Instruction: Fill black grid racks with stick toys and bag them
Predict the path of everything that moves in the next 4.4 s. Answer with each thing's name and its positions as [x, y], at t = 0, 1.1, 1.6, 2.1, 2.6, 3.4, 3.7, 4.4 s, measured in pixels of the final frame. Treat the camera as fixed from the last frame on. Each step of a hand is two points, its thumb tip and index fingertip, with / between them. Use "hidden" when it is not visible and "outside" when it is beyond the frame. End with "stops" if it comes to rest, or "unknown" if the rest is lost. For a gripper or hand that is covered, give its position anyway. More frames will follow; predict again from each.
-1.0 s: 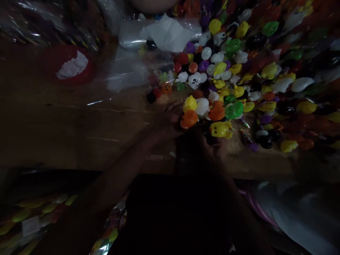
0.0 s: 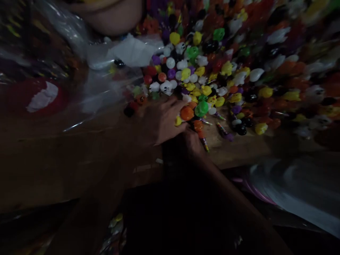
orange pumpkin stick toy: [198, 126] [220, 129] [224, 132] [207, 123] [190, 127] [189, 121] stops
black round-headed stick toy: hidden hidden hidden hidden hidden hidden [267, 91] [204, 137]
left hand: [185, 123]/[189, 103] [191, 113]/[190, 101] [189, 112]/[189, 102] [191, 115]/[190, 101] [199, 117]/[190, 101] [200, 126]/[207, 95] [212, 124]/[224, 94] [204, 117]/[210, 103]
right hand: [174, 131]/[168, 130] [204, 144]/[204, 143] [207, 143]/[205, 140] [192, 131]/[190, 130] [185, 132]/[182, 131] [249, 101]/[247, 92] [253, 101]/[256, 83] [217, 149]/[216, 137]

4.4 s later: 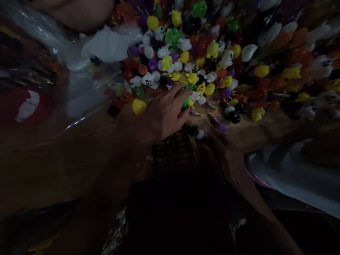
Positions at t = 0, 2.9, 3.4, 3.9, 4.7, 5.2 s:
black grid rack: [173, 150] [171, 145] [178, 152] [182, 151] [179, 146] [177, 143]
black round-headed stick toy: [190, 130] [182, 113] [181, 107] stops
left hand: [187, 109]/[195, 93] [155, 131]/[154, 132] [152, 138]/[149, 134] [157, 134]/[156, 136] unknown
right hand: [209, 142]/[207, 129] [176, 122]/[177, 126] [234, 67]/[240, 59] [227, 57]/[227, 54] [203, 99]/[203, 89] [223, 83]/[223, 82]

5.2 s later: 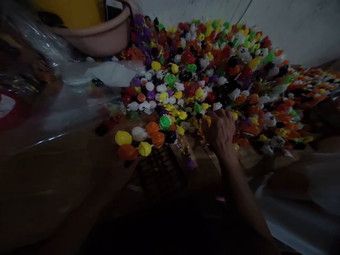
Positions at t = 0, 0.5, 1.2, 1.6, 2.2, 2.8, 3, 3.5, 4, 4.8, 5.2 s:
black grid rack: [161, 169] [163, 171] [156, 161] [158, 167] [160, 165] [161, 169] [161, 166] [153, 172] [144, 178] [154, 172] [154, 172]
green stick toy: [198, 108] [198, 108] [161, 167] [137, 159] [130, 166] [126, 169] stops
yellow and white stick toy: hidden hidden hidden hidden hidden [185, 126] [189, 141] [157, 159] [136, 164] [139, 165] [139, 165]
white ghost stick toy: hidden hidden [220, 141] [220, 141] [220, 141] [220, 141] [220, 141] [220, 141] [220, 141] [220, 141] [214, 135]
left hand: [140, 156]/[131, 164] [142, 154]/[136, 160] [138, 169]/[135, 159] [137, 167]/[136, 156] [138, 167]/[138, 159] [142, 165]/[138, 162] [143, 165]/[140, 164] [139, 168]/[137, 164] [123, 169]/[122, 168] [140, 160]/[150, 147] unknown
right hand: [205, 119]/[206, 118] [202, 116]/[201, 119] [152, 172]/[157, 172] [136, 165]/[140, 164] [143, 167]/[142, 166] [190, 141]/[188, 141] [188, 157]/[186, 156] [166, 171]/[164, 169] [143, 167]/[139, 161] [181, 163]/[175, 156] [203, 150]/[201, 144]

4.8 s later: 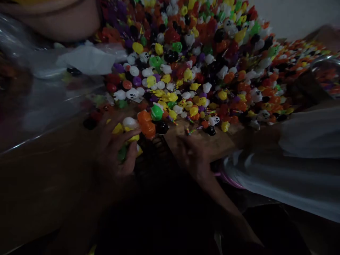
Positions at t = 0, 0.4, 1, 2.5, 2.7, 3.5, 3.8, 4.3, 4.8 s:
white ghost stick toy: [214, 121] [207, 115] [178, 148] [170, 146] [166, 146] [151, 145] [145, 144] [142, 147] [140, 152]
right hand: [177, 143]/[171, 138] [197, 131]/[195, 126] [164, 153]/[168, 151] [148, 149]/[153, 148] unknown

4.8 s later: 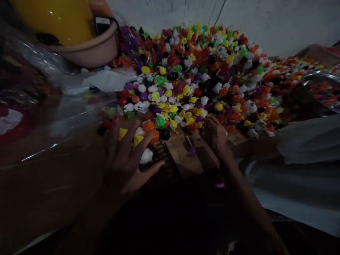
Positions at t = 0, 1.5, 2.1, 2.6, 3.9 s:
yellow and orange stick toy: hidden [195, 123] [168, 138] [155, 149] hidden
left hand: [156, 156]/[154, 134] [150, 150]/[152, 131] [142, 150]/[148, 131] [140, 148]/[149, 132] [150, 143]/[151, 141]
right hand: [203, 124]/[197, 123] [190, 139]/[189, 136] [165, 155]/[163, 152] [160, 150]/[159, 148] unknown

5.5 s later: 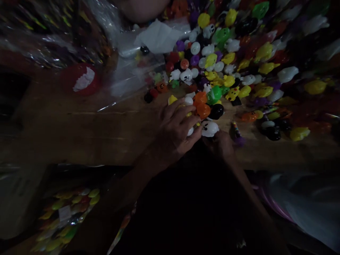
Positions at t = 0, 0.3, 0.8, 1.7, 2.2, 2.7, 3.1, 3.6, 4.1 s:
white skull stick toy: [209, 129] [207, 129] [203, 134] [204, 130] [204, 130] [204, 130] [204, 130] hidden hidden
dark stick toy: hidden hidden hidden [282, 112] [267, 129] [223, 133] hidden hidden hidden
left hand: [198, 124]/[200, 121] [199, 125]/[202, 122] [225, 135]/[226, 105] [207, 128]/[224, 103] [218, 120]/[223, 95] unknown

